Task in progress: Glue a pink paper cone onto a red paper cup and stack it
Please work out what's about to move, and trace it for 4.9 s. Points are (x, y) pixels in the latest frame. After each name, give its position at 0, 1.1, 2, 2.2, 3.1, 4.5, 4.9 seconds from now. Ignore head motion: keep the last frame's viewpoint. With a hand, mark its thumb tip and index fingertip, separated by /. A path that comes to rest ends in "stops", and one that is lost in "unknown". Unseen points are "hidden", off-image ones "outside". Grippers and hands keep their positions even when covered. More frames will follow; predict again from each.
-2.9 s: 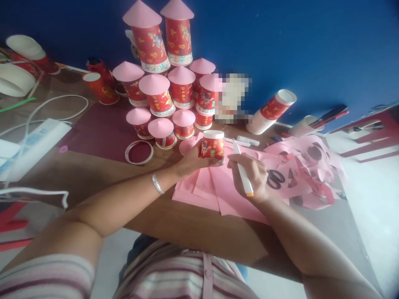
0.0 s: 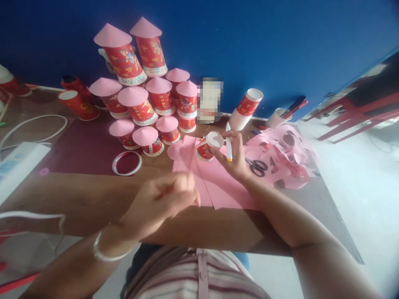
red patterned paper cup: (209, 147) (200, 155) (195, 150) (198, 155) (205, 152) (191, 149) (187, 148)
white marker with orange end: (229, 143) (233, 143) (223, 144) (218, 147) (227, 143) (221, 144) (222, 143)
right hand: (212, 148)/(222, 137) (223, 140)/(222, 139) (207, 178)/(213, 135) (201, 178)/(207, 138) (206, 156)/(213, 134) (204, 159)/(213, 132) (209, 155)/(215, 131)

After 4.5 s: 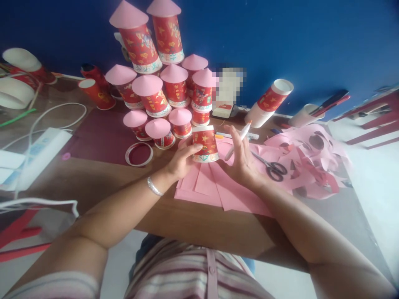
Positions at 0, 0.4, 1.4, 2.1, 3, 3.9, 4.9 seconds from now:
white marker with orange end: (238, 141) (239, 140) (233, 185) (230, 183) (229, 183) (229, 183) (233, 183)
left hand: (203, 144)/(209, 135) (202, 143)/(205, 136) (210, 148)/(207, 140) (211, 149)/(206, 141) (212, 150)/(207, 141) (212, 150)/(207, 140) (204, 146)/(206, 139)
right hand: (217, 157)/(230, 128) (222, 153)/(232, 127) (217, 172)/(219, 177) (216, 170)/(217, 173) (215, 171)/(215, 174) (216, 170)/(215, 174) (218, 169)/(217, 172)

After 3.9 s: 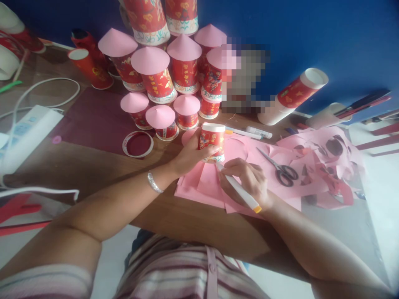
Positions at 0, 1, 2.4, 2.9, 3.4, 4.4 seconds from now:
red patterned paper cup: (213, 143) (211, 141) (211, 141) (211, 142) (212, 140) (232, 135)
white marker with orange end: (239, 188) (245, 189) (244, 187) (242, 188) (255, 196) (260, 186)
left hand: (221, 147)/(215, 135) (213, 143)/(216, 134) (215, 144)/(215, 135) (215, 144)/(216, 135) (221, 142)/(217, 132) (235, 134)/(232, 133)
right hand: (224, 171)/(223, 176) (227, 170)/(227, 174) (227, 169)/(226, 173) (225, 170)/(225, 175) (233, 172)/(233, 178) (240, 167)/(241, 169)

